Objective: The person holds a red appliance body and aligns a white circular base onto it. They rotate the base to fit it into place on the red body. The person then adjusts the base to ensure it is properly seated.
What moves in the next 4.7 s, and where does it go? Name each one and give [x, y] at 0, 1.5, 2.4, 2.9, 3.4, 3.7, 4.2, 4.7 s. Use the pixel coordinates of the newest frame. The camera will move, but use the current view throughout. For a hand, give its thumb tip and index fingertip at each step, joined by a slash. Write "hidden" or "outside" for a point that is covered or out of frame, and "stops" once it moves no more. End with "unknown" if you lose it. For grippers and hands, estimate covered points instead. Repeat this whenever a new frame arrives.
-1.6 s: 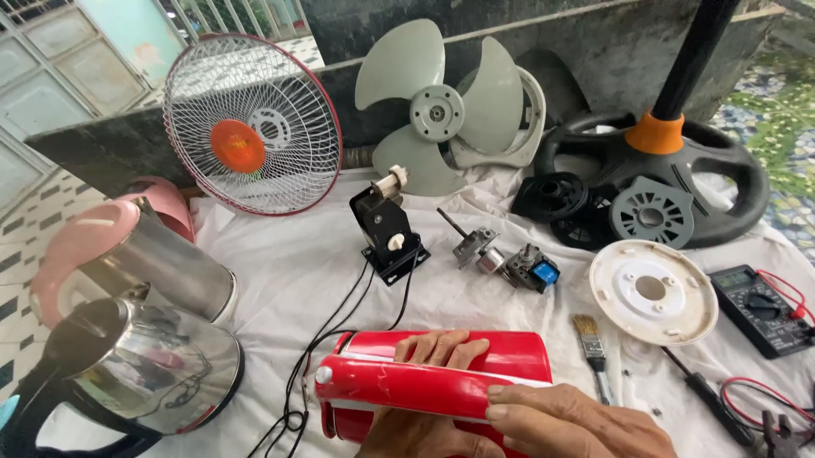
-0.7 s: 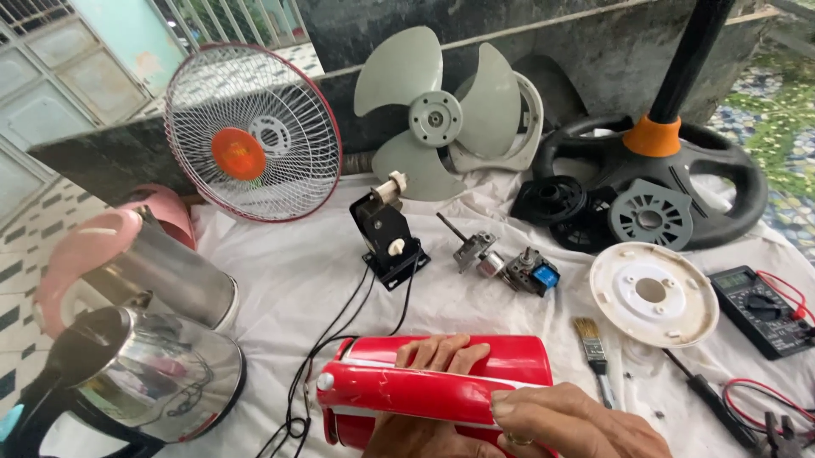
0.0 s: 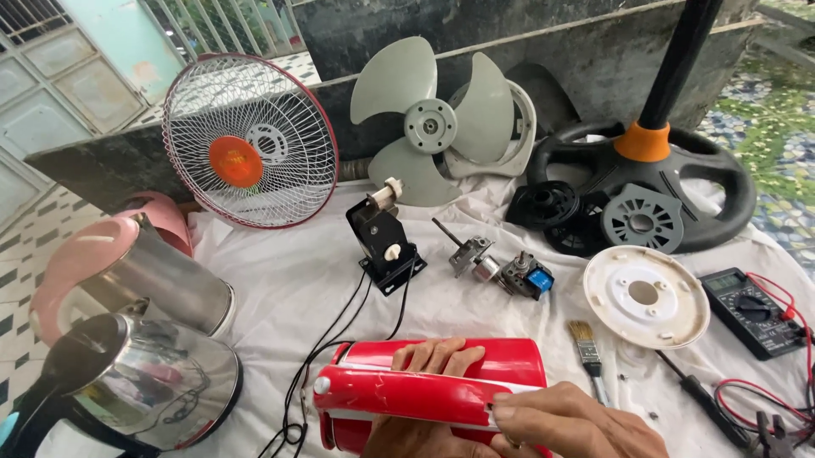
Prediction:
left hand: [510, 427]/[478, 352] [510, 425]/[484, 355] [498, 413]/[479, 353] [507, 442]/[476, 352] outside/[475, 355] [506, 451]/[474, 353] stops
right hand: [501, 453]/[497, 411] [506, 446]/[498, 414] outside/[480, 426] outside/[505, 425] [500, 439]/[501, 426] [508, 439]/[493, 413] [512, 440]/[489, 425] [495, 436]/[503, 417]

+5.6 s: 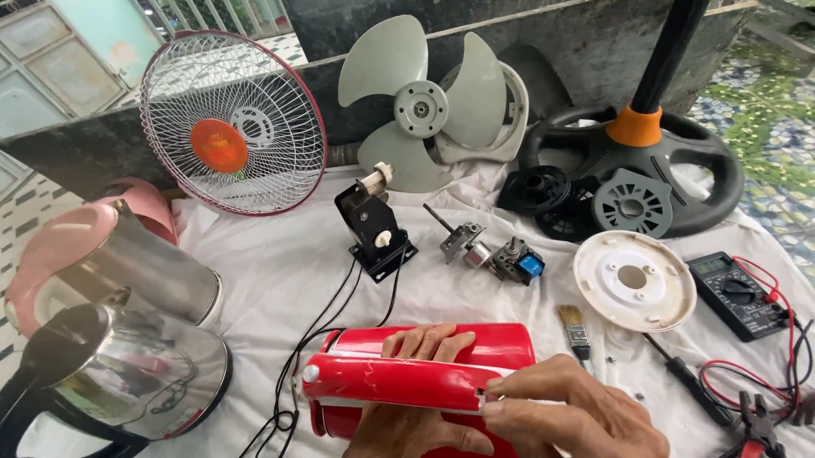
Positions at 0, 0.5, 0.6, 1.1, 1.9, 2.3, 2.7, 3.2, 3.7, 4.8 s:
left hand: [500, 445]/[473, 340] [500, 433]/[471, 337] [497, 442]/[471, 338] [499, 445]/[472, 340] [490, 400]/[469, 337] [484, 391]/[470, 337] [500, 425]/[472, 340] [495, 416]/[472, 337] [496, 452]/[471, 341] [495, 449]/[472, 341]
right hand: [501, 429]/[485, 412] [495, 436]/[480, 417] [495, 437]/[490, 421] [493, 420]/[478, 398] [475, 454]/[464, 406] [481, 448]/[474, 408] [498, 428]/[479, 403] outside/[478, 433] [529, 443]/[505, 412] outside/[498, 418]

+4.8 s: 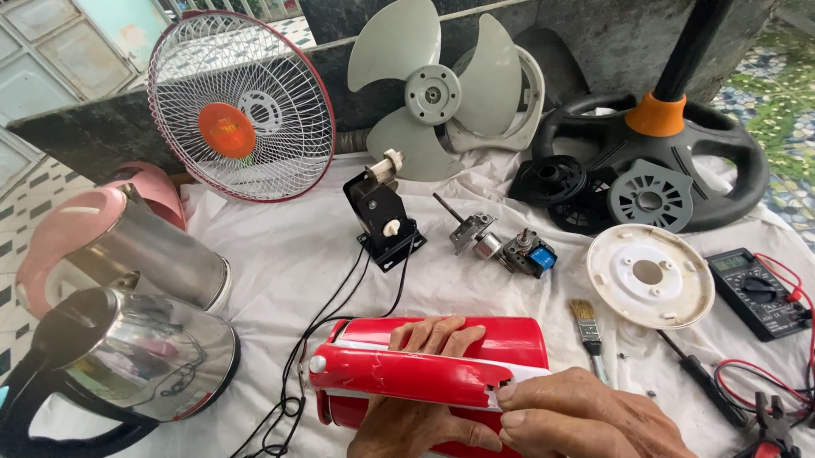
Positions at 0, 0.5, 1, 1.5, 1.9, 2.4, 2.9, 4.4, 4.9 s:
left hand: [503, 443]/[482, 333] [508, 438]/[480, 331] [511, 437]/[479, 332] [514, 436]/[478, 332] [514, 433]/[478, 331] [510, 432]/[479, 332] [507, 428]/[477, 330] [510, 437]/[480, 330] [499, 402]/[479, 332]
right hand: outside/[512, 415] outside/[498, 419] outside/[502, 412] [486, 450]/[493, 404] [482, 419]/[500, 401] [501, 426]/[486, 400] [484, 418]/[485, 401] [505, 427]/[482, 404] [482, 443]/[474, 417]

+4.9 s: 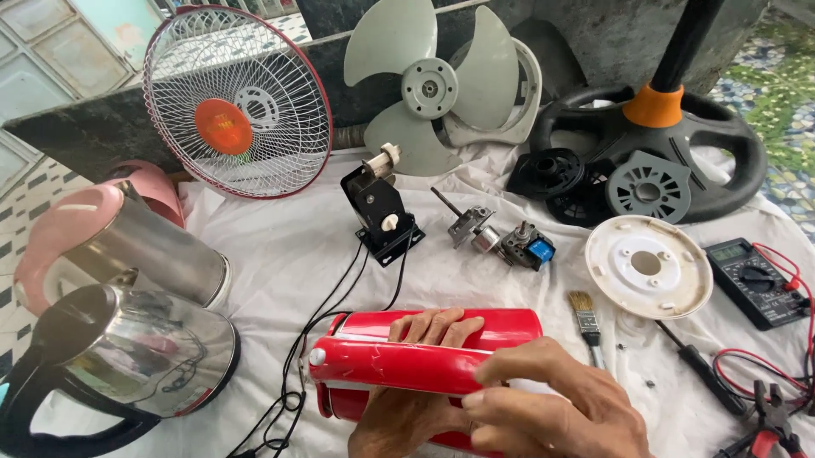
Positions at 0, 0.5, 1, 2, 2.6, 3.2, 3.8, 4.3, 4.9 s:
left hand: [498, 392]/[478, 323] [511, 424]/[477, 323] [510, 418]/[478, 323] [511, 425]/[477, 325] [505, 423]/[478, 324] [503, 412]/[477, 325] [510, 425]/[477, 323] [501, 411]/[476, 322] [509, 422]/[479, 323]
right hand: [480, 429]/[473, 403] [486, 412]/[494, 393] [507, 417]/[476, 401] [499, 422]/[487, 398] [495, 424]/[476, 402] [518, 414]/[479, 411] [499, 419]/[470, 395] [515, 432]/[481, 410] [514, 423]/[490, 403]

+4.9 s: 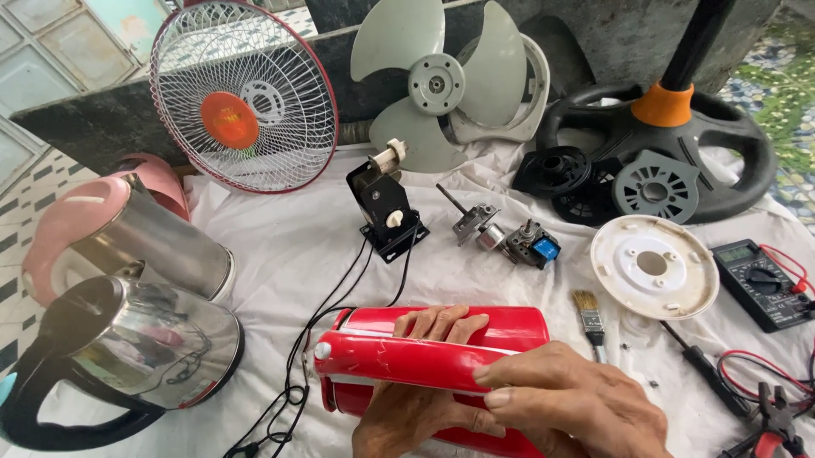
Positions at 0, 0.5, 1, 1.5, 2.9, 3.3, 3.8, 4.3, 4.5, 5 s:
right hand: [520, 419]/[496, 399] [522, 417]/[494, 400] [537, 411]/[489, 400] [509, 410]/[511, 387] [553, 395]/[549, 378] [549, 392]/[531, 377] [544, 390]/[527, 378] [536, 434]/[511, 393] [534, 456]/[505, 406] [531, 454]/[500, 408]

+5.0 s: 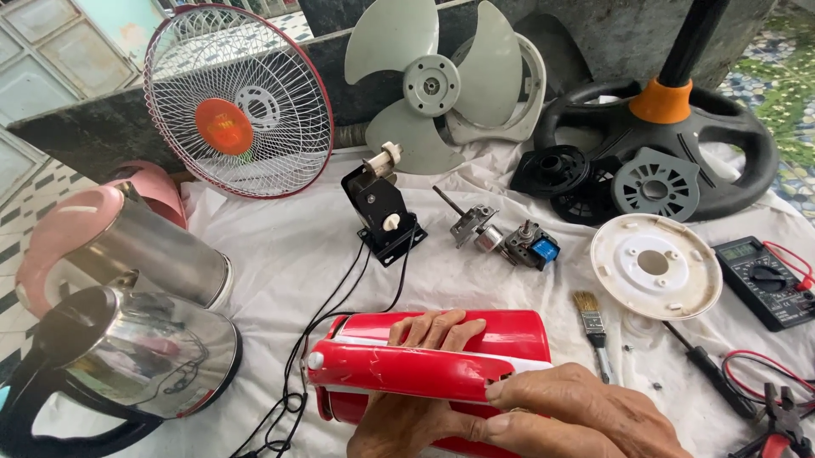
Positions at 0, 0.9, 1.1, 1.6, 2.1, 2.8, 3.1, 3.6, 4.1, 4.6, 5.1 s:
left hand: [508, 413]/[481, 327] [501, 396]/[479, 325] [495, 405]/[479, 325] [500, 412]/[478, 324] [498, 413]/[474, 327] [509, 430]/[479, 328] [509, 434]/[482, 328] [507, 437]/[478, 327] [508, 435]/[479, 326] [502, 414]/[480, 327] [507, 418]/[479, 327]
right hand: outside/[489, 423] outside/[467, 431] [497, 457]/[477, 409] [474, 447]/[474, 405] outside/[468, 428] [511, 439]/[503, 404] [511, 442]/[488, 408] [520, 430]/[486, 411] [504, 410]/[479, 408] [489, 434]/[495, 410] [526, 434]/[491, 419]

